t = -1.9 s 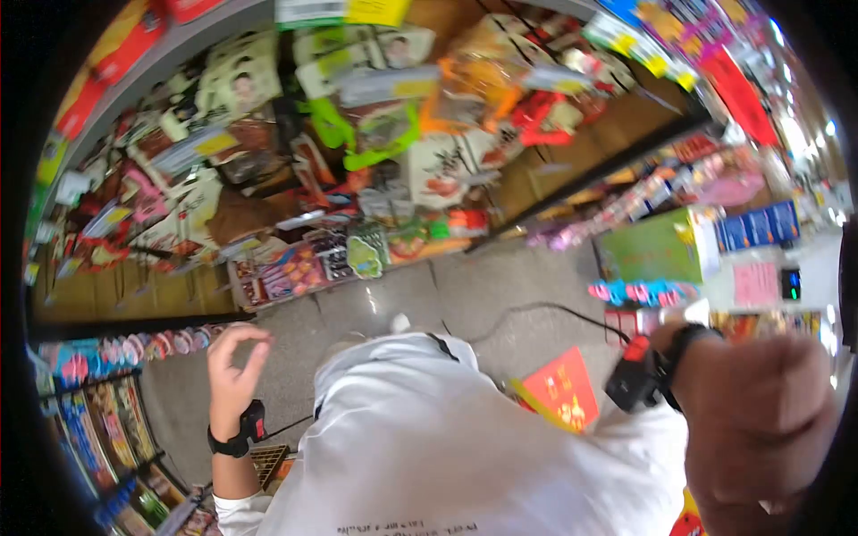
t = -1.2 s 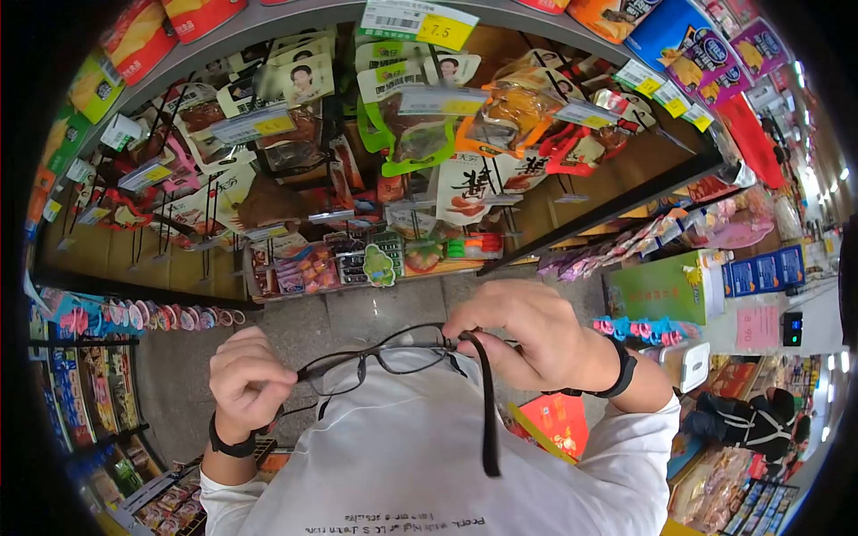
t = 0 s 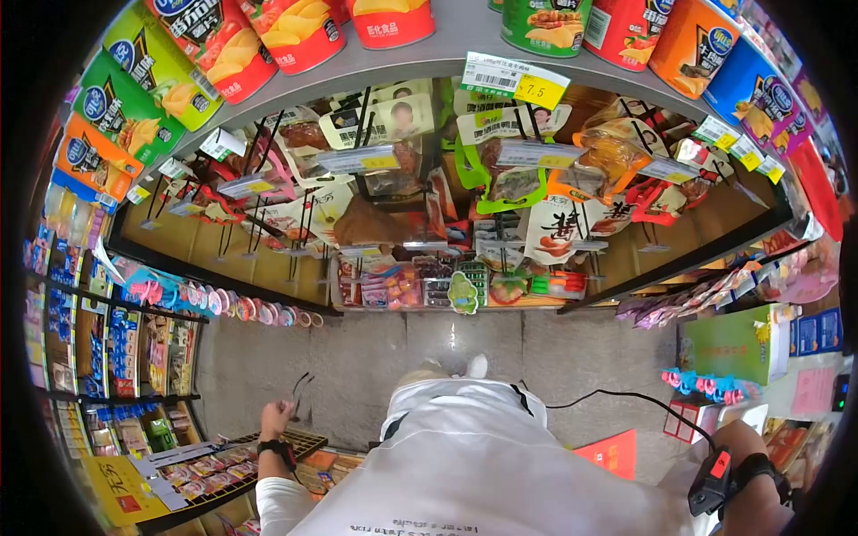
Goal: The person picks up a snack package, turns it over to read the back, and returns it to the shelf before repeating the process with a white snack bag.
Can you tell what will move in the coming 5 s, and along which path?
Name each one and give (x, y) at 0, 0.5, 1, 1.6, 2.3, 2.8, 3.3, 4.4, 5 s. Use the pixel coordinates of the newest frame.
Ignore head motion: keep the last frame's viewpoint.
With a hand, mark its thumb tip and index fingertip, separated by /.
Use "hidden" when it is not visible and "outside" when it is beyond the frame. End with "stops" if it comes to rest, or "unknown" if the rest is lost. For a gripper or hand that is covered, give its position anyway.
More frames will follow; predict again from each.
black-framed eyeglasses: (298, 397) (314, 399) (320, 400) (320, 406) stops
left hand: (292, 404)/(287, 409) (302, 409)/(300, 415) (306, 408)/(304, 415) (306, 416)/(304, 422) stops

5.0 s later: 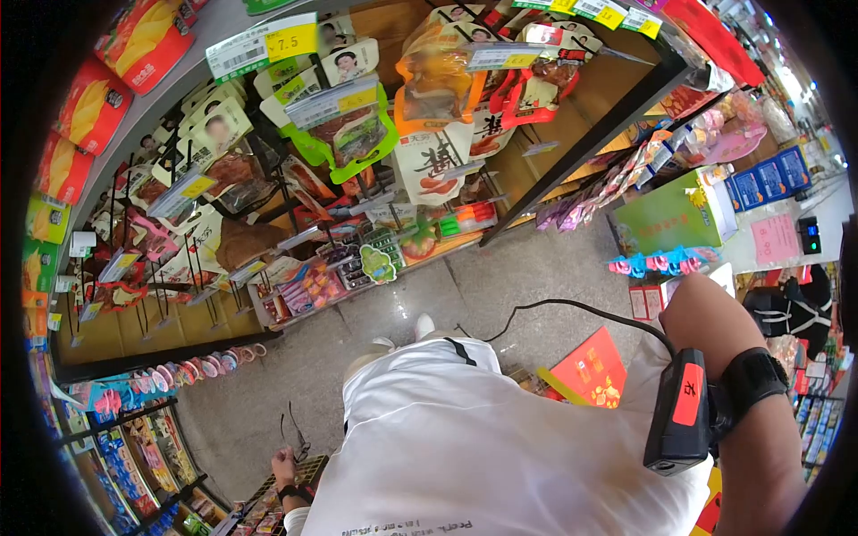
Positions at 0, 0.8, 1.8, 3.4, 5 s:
black-framed eyeglasses: (295, 431) (265, 368) outside hidden hidden
left hand: (288, 447)/(290, 455) (264, 395)/(254, 392) unknown

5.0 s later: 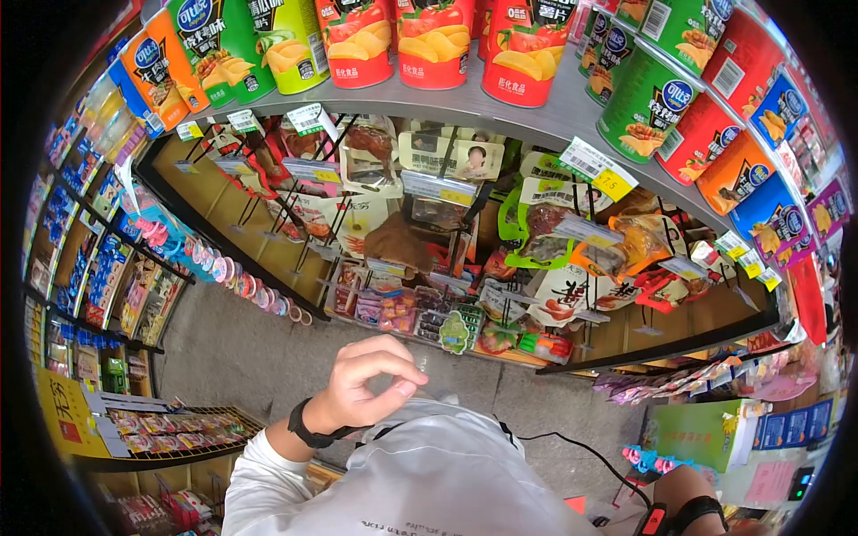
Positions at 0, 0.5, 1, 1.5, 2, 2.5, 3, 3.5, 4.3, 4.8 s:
orange snack package: (625, 241) (625, 241) (625, 241) (625, 241) (625, 241) (625, 241) (625, 241) (625, 241) (625, 264) (645, 299)
left hand: (414, 383)/(421, 379) (419, 380)/(426, 376) (416, 380)/(422, 373) (416, 375)/(422, 368) (410, 365)/(415, 360) (413, 341)/(416, 337) (468, 341)/(474, 338) (591, 327)/(593, 321) (601, 339)/(600, 334) (586, 342)/(585, 333)

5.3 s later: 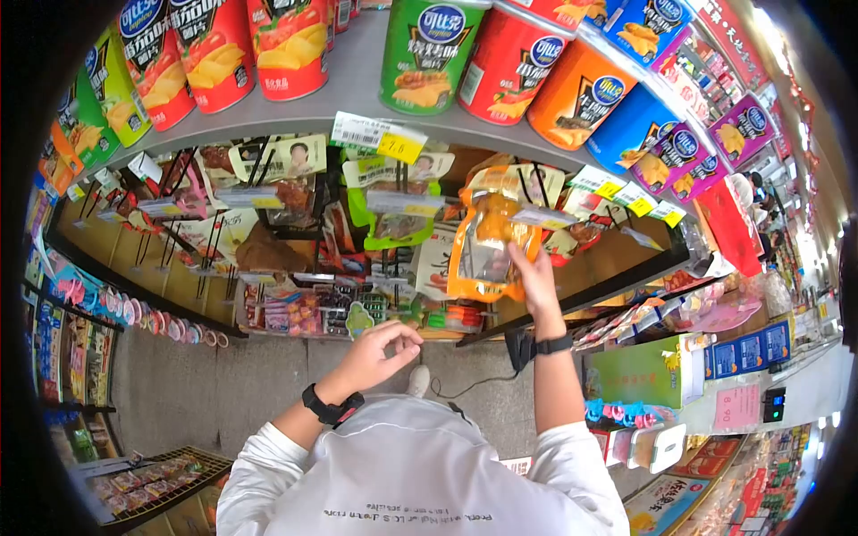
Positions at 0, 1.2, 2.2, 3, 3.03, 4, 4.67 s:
orange snack package: (493, 239) (475, 201) stops
white snack bag with black calligraphy: (434, 268) (451, 261) (456, 305) (345, 376) (338, 380) (332, 336) (351, 367)
left hand: (417, 352)/(416, 343) (426, 356)/(424, 350) (400, 368)/(400, 361) (340, 408)/(336, 373) (336, 409)/(335, 377) (306, 374)/(310, 365) (303, 370)/(309, 350)
right hand: (512, 246)/(511, 235) (474, 270)/(478, 262) (480, 299)/(475, 297) (390, 359)/(382, 348) (384, 361)/(376, 350) (360, 388)/(362, 365) (372, 436)/(393, 408)

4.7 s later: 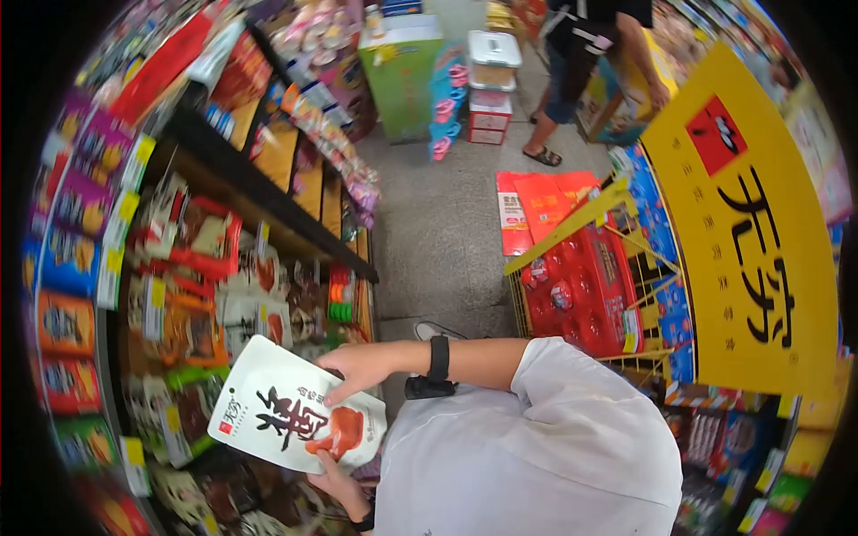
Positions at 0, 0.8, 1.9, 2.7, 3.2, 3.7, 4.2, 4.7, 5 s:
white snack bag with black calligraphy: (298, 413) (314, 378) (340, 482) (328, 465) (344, 473) (335, 485) (307, 443) (279, 388) (278, 391)
left hand: (318, 449)/(311, 441) (319, 425)/(312, 415) (360, 520)/(348, 506) (351, 507)/(342, 494) (363, 514)/(353, 501) (366, 512)/(361, 501) (340, 472)/(333, 460) (328, 410)/(312, 402) (317, 424)/(308, 418)
right hand: (330, 406)/(319, 382) (355, 365)/(345, 343) (617, 350)/(602, 336) (571, 370)/(558, 354) (442, 506)/(410, 464) (408, 508)/(378, 484) (374, 442)/(350, 426) (308, 362)/(308, 362) (306, 369)/(303, 370)

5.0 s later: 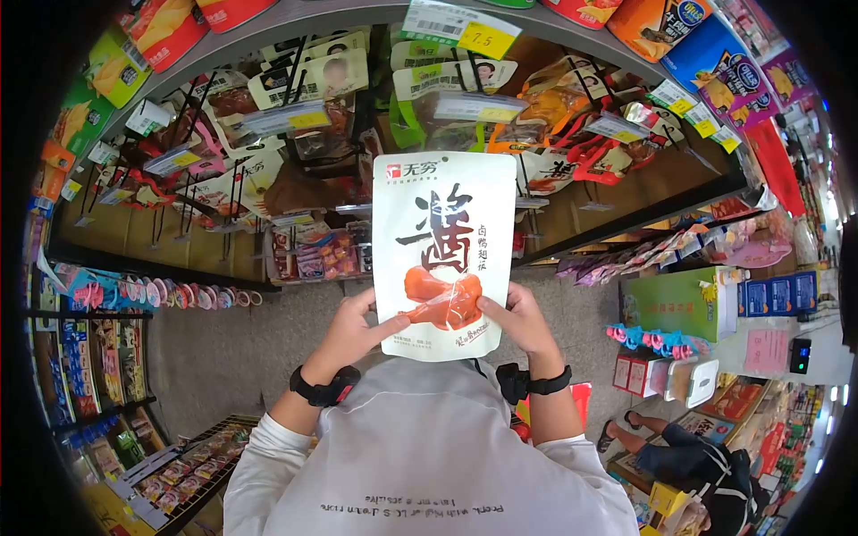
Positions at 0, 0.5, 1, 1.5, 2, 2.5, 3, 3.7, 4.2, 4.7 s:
white snack bag with black calligraphy: (442, 255) (425, 254) (416, 242) (472, 274) (426, 270) (408, 267) (412, 266) (425, 262) (427, 259) (417, 256)
left hand: (409, 322)/(407, 296) (370, 312)/(378, 301) (389, 335)/(389, 290) (406, 370)/(424, 341) (376, 315)/(389, 313) (355, 311)/(365, 305) (356, 306)/(366, 298) (365, 293)/(375, 287) (366, 288)/(376, 281) (373, 300)/(373, 297)
right hand: (479, 304)/(472, 291) (457, 302)/(451, 287) (445, 294)/(453, 267) (481, 294)/(444, 284) (466, 289)/(443, 282) (458, 306)/(442, 298) (453, 316)/(440, 305) (440, 348)/(436, 308) (448, 322)/(440, 302) (429, 322)/(429, 289)

